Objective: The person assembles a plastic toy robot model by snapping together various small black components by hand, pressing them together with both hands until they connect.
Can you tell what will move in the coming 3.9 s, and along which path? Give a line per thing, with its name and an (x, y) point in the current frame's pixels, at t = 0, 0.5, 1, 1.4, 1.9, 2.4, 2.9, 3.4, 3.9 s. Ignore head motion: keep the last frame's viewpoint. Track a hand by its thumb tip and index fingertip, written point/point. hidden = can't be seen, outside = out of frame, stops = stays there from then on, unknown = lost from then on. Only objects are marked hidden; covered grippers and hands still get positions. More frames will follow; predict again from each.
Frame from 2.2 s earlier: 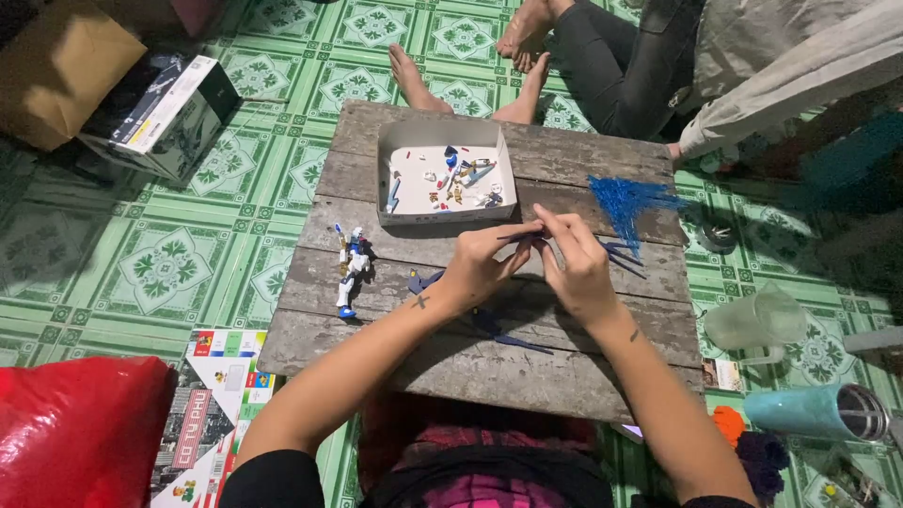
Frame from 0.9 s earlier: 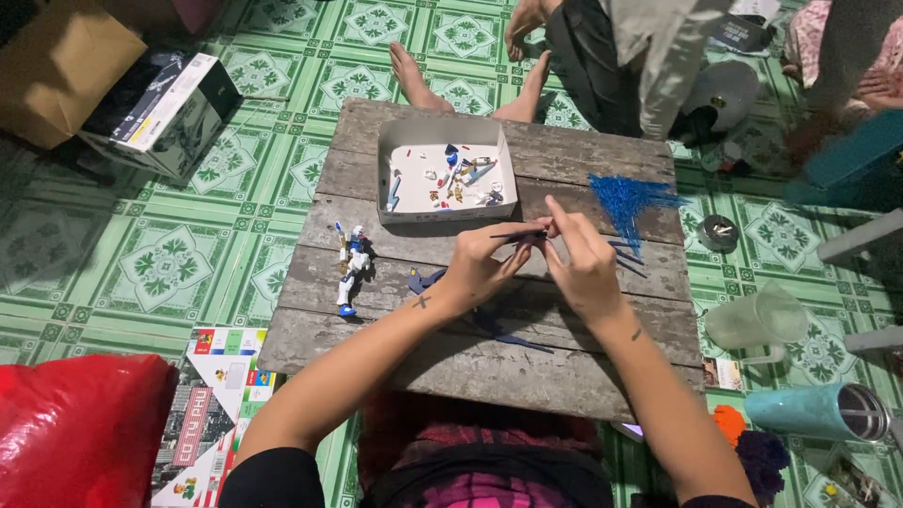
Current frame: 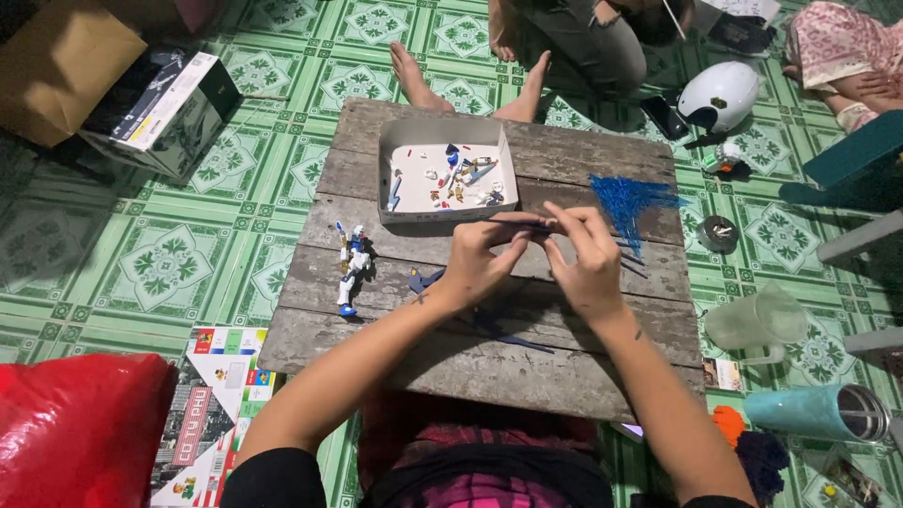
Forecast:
dark blue forked wing assembly: (533, 226) (530, 217) (534, 219) (546, 225) (540, 237) (538, 239) (541, 238) (545, 242) (549, 243)
left hand: (536, 230)/(540, 226) (532, 224)/(540, 217) (531, 230)/(536, 204) (500, 213)/(504, 166) (526, 244)/(533, 234) (526, 242)/(532, 236) (532, 244)/(548, 226) (533, 251)/(551, 231) (537, 247)/(552, 233)
right hand: (549, 231)/(547, 203) (543, 228)/(545, 208) (544, 226)/(545, 207) (562, 222)/(564, 222) (546, 234)/(546, 224) (546, 239)/(543, 221) (551, 237)/(567, 205) (556, 238)/(577, 204) (549, 238)/(572, 210)

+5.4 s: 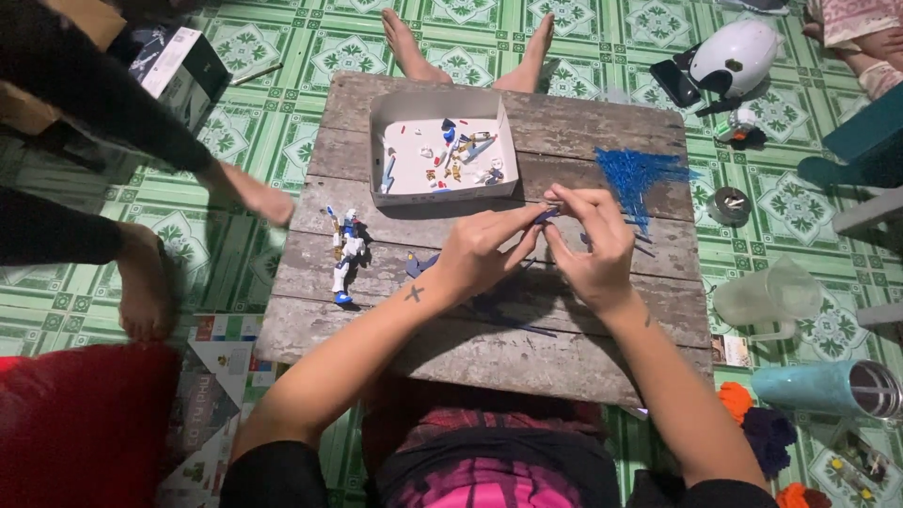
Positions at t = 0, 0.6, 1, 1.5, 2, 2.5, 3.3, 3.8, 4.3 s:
dark blue forked wing assembly: (543, 219) (542, 225) (530, 237) (529, 244) (532, 244) (529, 247) (535, 240) (535, 228) (545, 225)
left hand: (534, 226)/(546, 205) (536, 234)/(550, 217) (539, 239)/(543, 225) (529, 250)/(534, 228) (529, 245)/(540, 232) (532, 247)/(539, 233) (542, 261)/(551, 191) (534, 238)/(554, 210) (538, 232)/(553, 212)
right hand: (542, 216)/(553, 184) (541, 223)/(545, 200) (532, 235)/(529, 215) (523, 252)/(523, 224) (527, 242)/(527, 229) (523, 246)/(520, 228) (539, 234)/(537, 222) (553, 224)/(547, 207) (558, 218)/(561, 191)

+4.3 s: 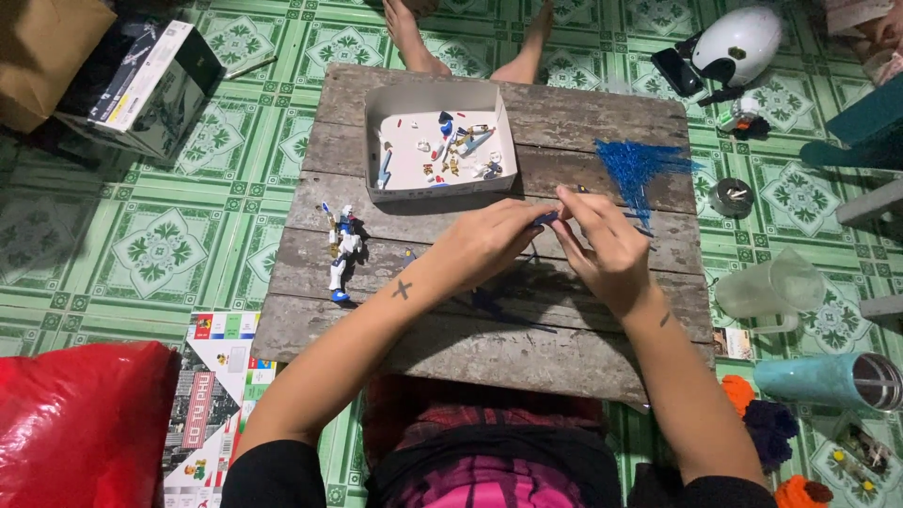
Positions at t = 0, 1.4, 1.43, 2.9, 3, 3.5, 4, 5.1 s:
dark blue forked wing assembly: (543, 219) (538, 214) (538, 214) (511, 191) (509, 188) (507, 195) (527, 208) (529, 213)
small dark blue blade piece: (631, 226) (631, 226) (631, 226) (631, 226) (625, 224) (603, 217) (599, 225) (581, 237)
left hand: (536, 226)/(551, 205) (532, 222)/(541, 206) (532, 223)/(541, 205) (498, 181)/(528, 159) (497, 179)/(525, 153) (508, 183)/(493, 158) (521, 198)/(519, 184) (536, 228)/(531, 208)
right hand: (556, 211)/(559, 184) (546, 210)/(536, 176) (546, 210)/(536, 177) (629, 193)/(615, 181) (620, 215)/(618, 206) (602, 226)/(607, 219) (610, 235)/(614, 241) (578, 251)/(572, 234)

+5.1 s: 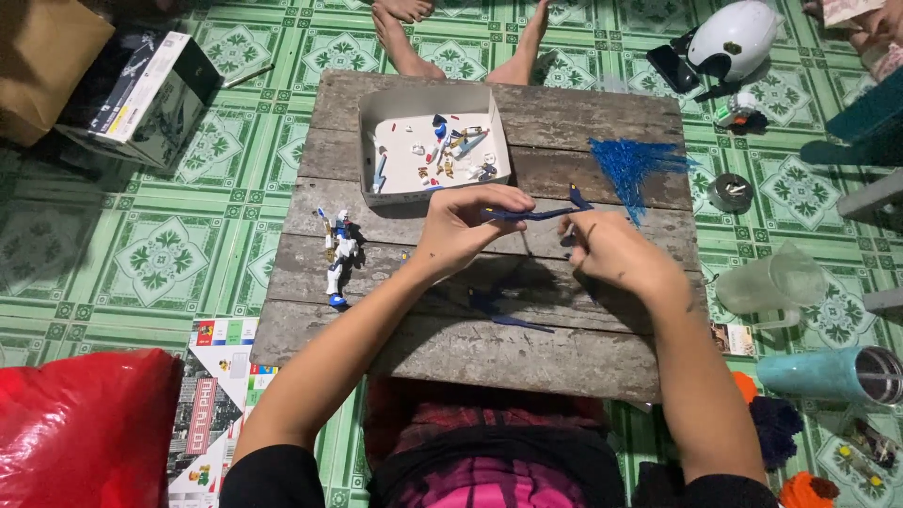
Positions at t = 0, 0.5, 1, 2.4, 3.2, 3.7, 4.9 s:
small dark blue blade piece: (574, 237) (582, 218) (558, 216) (549, 222) hidden hidden hidden
right hand: (576, 251)/(570, 234) (571, 215)/(566, 198) (561, 219)/(557, 221) (547, 216)/(548, 219) (541, 217)/(534, 224) (543, 214)/(537, 211) (551, 217)/(545, 219)

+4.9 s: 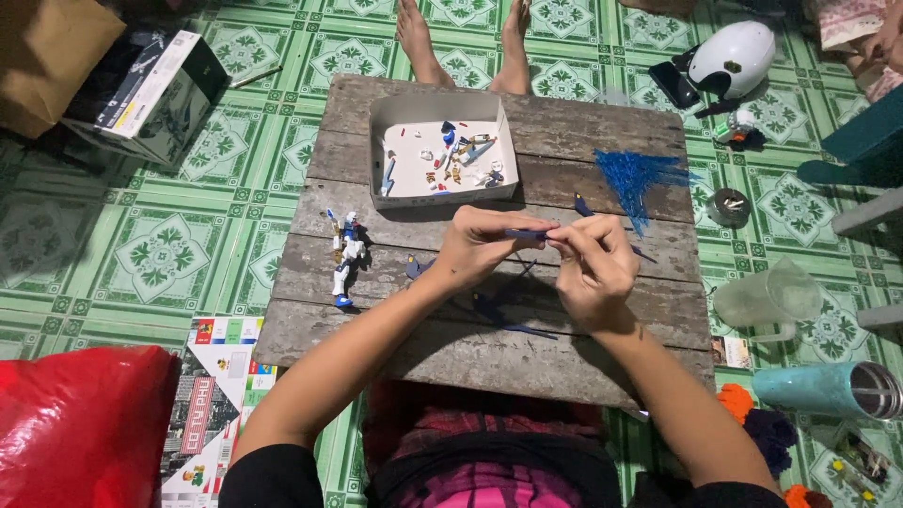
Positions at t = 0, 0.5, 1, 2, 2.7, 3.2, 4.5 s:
dark blue forked wing assembly: (526, 234) (528, 212) (519, 208) (550, 220) (540, 210) (533, 223) (528, 255)
small dark blue blade piece: hidden (582, 213) (577, 230) (565, 264) (565, 264) (565, 264) hidden
left hand: (542, 244)/(546, 228) (530, 218)/(535, 176) (514, 191)/(523, 184) (523, 233)/(548, 205) (527, 216)/(540, 195) (516, 205)/(530, 202) (538, 239)/(553, 245)
right hand: (558, 225)/(552, 227) (579, 204)/(574, 202) (554, 239)/(551, 223) (572, 205)/(572, 215) (564, 226)/(566, 241) (600, 197)/(591, 208) (545, 234)/(546, 213)

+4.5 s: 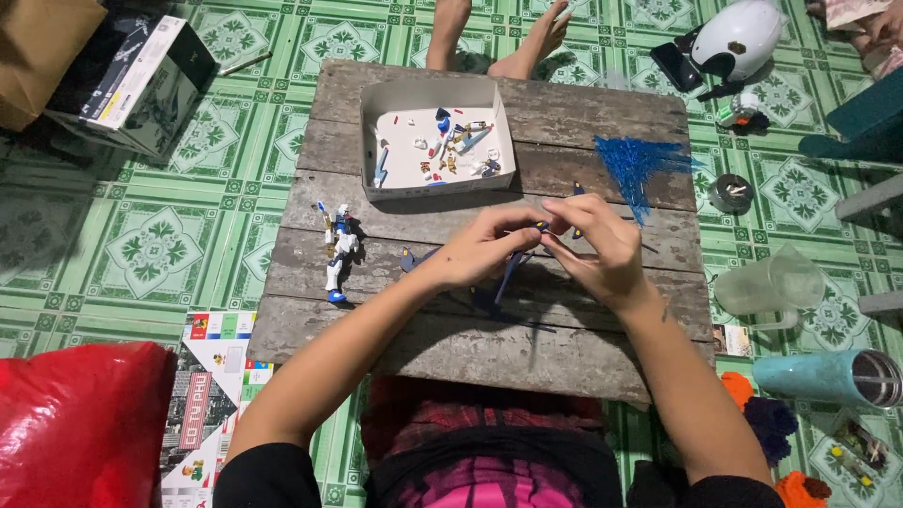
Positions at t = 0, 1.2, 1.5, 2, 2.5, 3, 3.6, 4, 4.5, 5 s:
dark blue forked wing assembly: (525, 246) (520, 248) (523, 249) (520, 254) (518, 258) (515, 258) (519, 255) (553, 200) (539, 217) (545, 224)
left hand: (535, 228)/(550, 235) (529, 219)/(547, 236) (538, 217)/(555, 238) (540, 231)/(551, 248) (540, 231)/(551, 251) (535, 226)/(549, 248) (527, 223)/(537, 248) (506, 191)/(501, 137) (535, 223)/(547, 201) (537, 223)/(549, 209)
right hand: (542, 224)/(543, 202) (535, 219)/(535, 211) (540, 223)/(550, 198) (534, 236)/(543, 211) (535, 236)/(545, 213) (527, 234)/(542, 205) (526, 234)/(536, 205) (572, 192)/(582, 188) (555, 214)/(579, 179) (556, 217)/(573, 188)

